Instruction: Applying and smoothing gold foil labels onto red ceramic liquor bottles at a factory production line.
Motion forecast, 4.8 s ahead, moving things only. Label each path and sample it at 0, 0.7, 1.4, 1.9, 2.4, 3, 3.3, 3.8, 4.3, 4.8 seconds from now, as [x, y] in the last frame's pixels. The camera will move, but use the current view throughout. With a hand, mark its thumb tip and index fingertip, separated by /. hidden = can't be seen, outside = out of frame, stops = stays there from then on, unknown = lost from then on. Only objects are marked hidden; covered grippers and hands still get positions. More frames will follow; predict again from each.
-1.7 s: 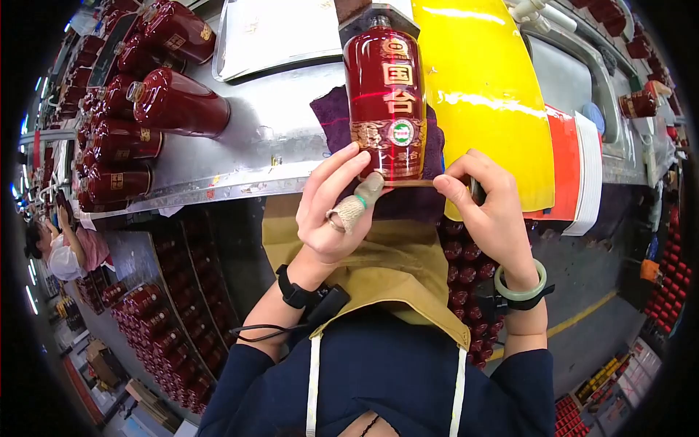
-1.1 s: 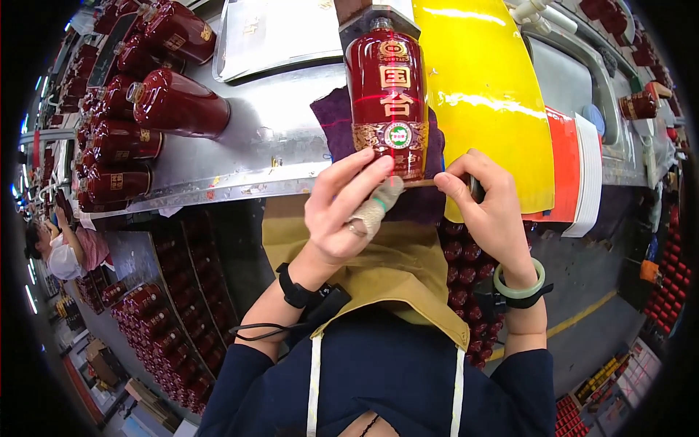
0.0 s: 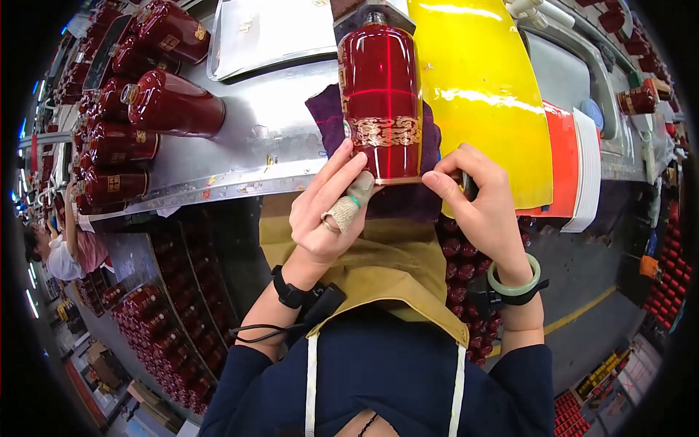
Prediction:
dark green scraper card: [469, 186] [466, 184] [466, 184] [464, 186] [463, 184] [462, 186] [462, 184] [457, 187] [469, 178] [439, 186]
thin gold foil strip: [398, 181] [401, 181] [413, 178] [397, 183] [413, 179] [397, 182] [409, 180] [396, 183] [399, 182] [384, 184]
left hand: [369, 172]/[361, 174] [379, 177]/[376, 175] [385, 182]/[377, 186] [364, 182]/[361, 170] [384, 184]/[379, 184] [370, 187]/[367, 171] [381, 187]/[371, 189] [369, 189]/[369, 168] [378, 179]/[369, 180] [368, 178]/[368, 173]
right hand: [425, 178]/[441, 180] [426, 176]/[439, 178] [424, 176]/[437, 178] [420, 178]/[435, 179] [421, 176]/[436, 177] [421, 178]/[435, 179] [421, 175]/[434, 176] [412, 177]/[430, 179] [425, 169]/[442, 170] [399, 173]/[420, 181]

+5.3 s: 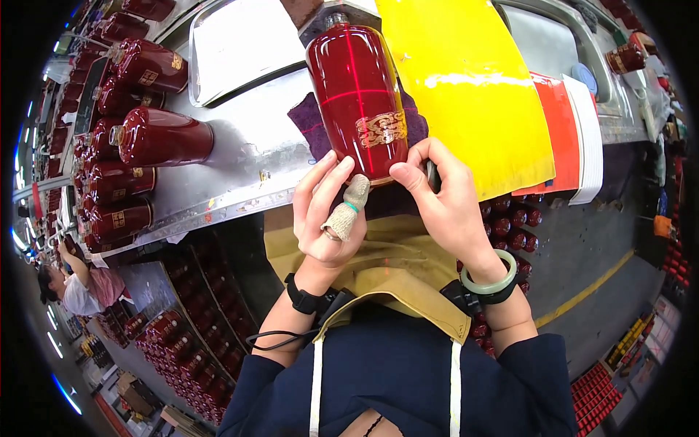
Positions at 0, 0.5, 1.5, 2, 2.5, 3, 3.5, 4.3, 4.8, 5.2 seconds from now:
dark green scraper card: [433, 175] [437, 175] [410, 192] [408, 191] [408, 191] [408, 191] [425, 183] [429, 182] [457, 164] [474, 162]
left hand: [359, 180]/[356, 172] [362, 183]/[364, 173] [365, 175]/[341, 133] [365, 172]/[347, 125] [367, 173]/[363, 129] [365, 172]/[349, 124] [371, 172]/[335, 120] [364, 177]/[327, 122] [285, 57]/[259, 31] [304, 44]/[294, 36]
right hand: [391, 169]/[411, 173] [400, 162]/[411, 173] [414, 164]/[412, 157] [416, 165]/[415, 158] unknown

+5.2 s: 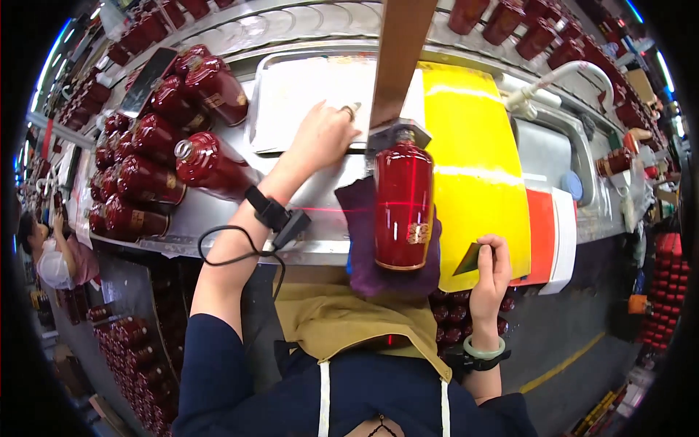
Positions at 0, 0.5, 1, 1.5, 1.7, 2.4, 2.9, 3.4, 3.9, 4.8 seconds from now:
dark green scraper card: [470, 259] [493, 247] [450, 98] [361, 63] [353, 60] [372, 70] [379, 68] hidden hidden hidden
translucent white paper sheet: [311, 96] [311, 96] [311, 96] [311, 96] [300, 104] [300, 105] [287, 97] [282, 68] [282, 69] [378, 47]
left hand: [356, 128]/[349, 117] [338, 115]/[316, 93] [332, 112]/[310, 91] [291, 124]/[276, 106] [273, 119]/[273, 107] [276, 123]/[274, 115] [272, 100]/[269, 90] [258, 82]/[255, 79] [259, 84]/[257, 81] [324, 44]/[330, 38]
right hand: [484, 248]/[478, 244] [472, 231]/[478, 230] [425, 94]/[430, 94] [348, 74]/[351, 71] [341, 70]/[344, 68] [378, 89]/[375, 74] [379, 79]/[376, 69] [397, 69]/[407, 64] [413, 87]/[418, 78] outside

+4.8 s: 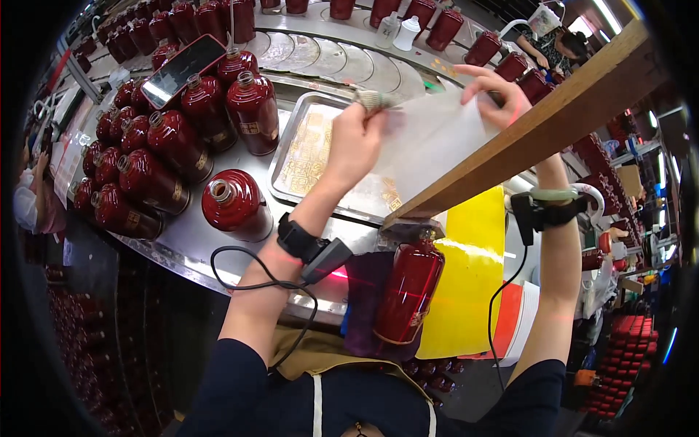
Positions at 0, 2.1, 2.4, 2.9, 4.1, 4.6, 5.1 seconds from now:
dark green scraper card: hidden hidden hidden hidden [450, 311] [451, 298] [446, 291]
translucent white paper sheet: [431, 142] [450, 203] stops
left hand: [379, 113]/[385, 108] [317, 200]/[323, 179] [331, 165]/[339, 148] [317, 205]/[338, 188] [392, 289]/[402, 285] [391, 300]/[417, 293] [409, 284]/[392, 235]
right hand: [475, 102]/[468, 100] [480, 311]/[480, 306] [469, 348]/[473, 345] [511, 392]/[519, 392] [426, 299]/[441, 281] [434, 284]/[447, 260] [418, 284]/[434, 253]

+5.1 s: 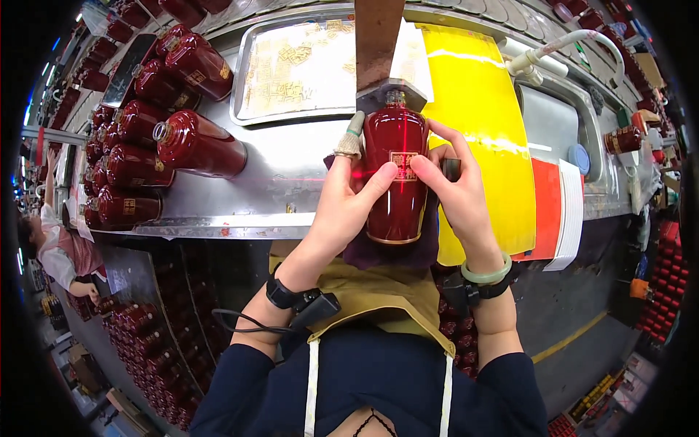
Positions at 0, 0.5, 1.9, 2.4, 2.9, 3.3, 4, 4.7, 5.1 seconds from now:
left hand: [394, 166]/[364, 119] [392, 160]/[366, 122] [388, 149]/[368, 118] [390, 149]/[368, 119] stops
right hand: [408, 166]/[425, 129] [411, 162]/[428, 131] [413, 151]/[425, 128] [413, 153]/[425, 129] [413, 153]/[425, 128] [409, 154]/[424, 128] [410, 154]/[424, 128] [410, 154]/[425, 128] [450, 170]/[449, 147]

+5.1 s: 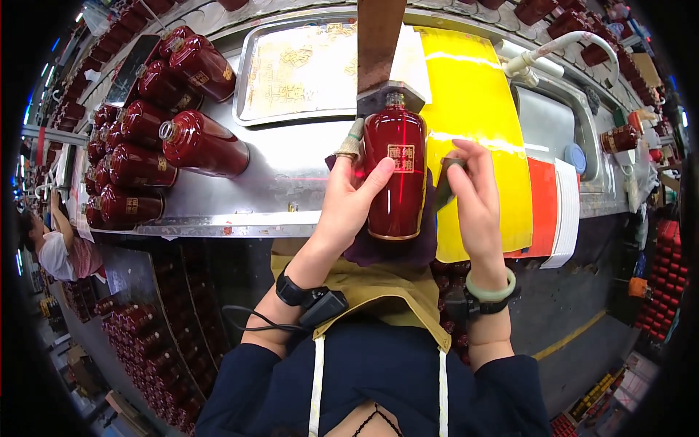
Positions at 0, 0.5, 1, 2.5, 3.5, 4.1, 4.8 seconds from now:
red ceramic liquor bottle: [394, 170] [394, 170] [394, 170] [394, 171] [406, 165] [446, 222] [446, 222]
dark green scraper card: [447, 182] [418, 209] [416, 209] [397, 200] hidden [455, 100] hidden
thin gold foil strip: [393, 237] [389, 237] [384, 237] [395, 236] hidden [387, 220] [387, 220]
right hand: [448, 168]/[446, 147] [421, 193]/[422, 182] [421, 191]/[422, 178] [431, 213]/[415, 198] [419, 196]/[399, 191] [442, 119]/[456, 102] [358, 139]/[358, 138]

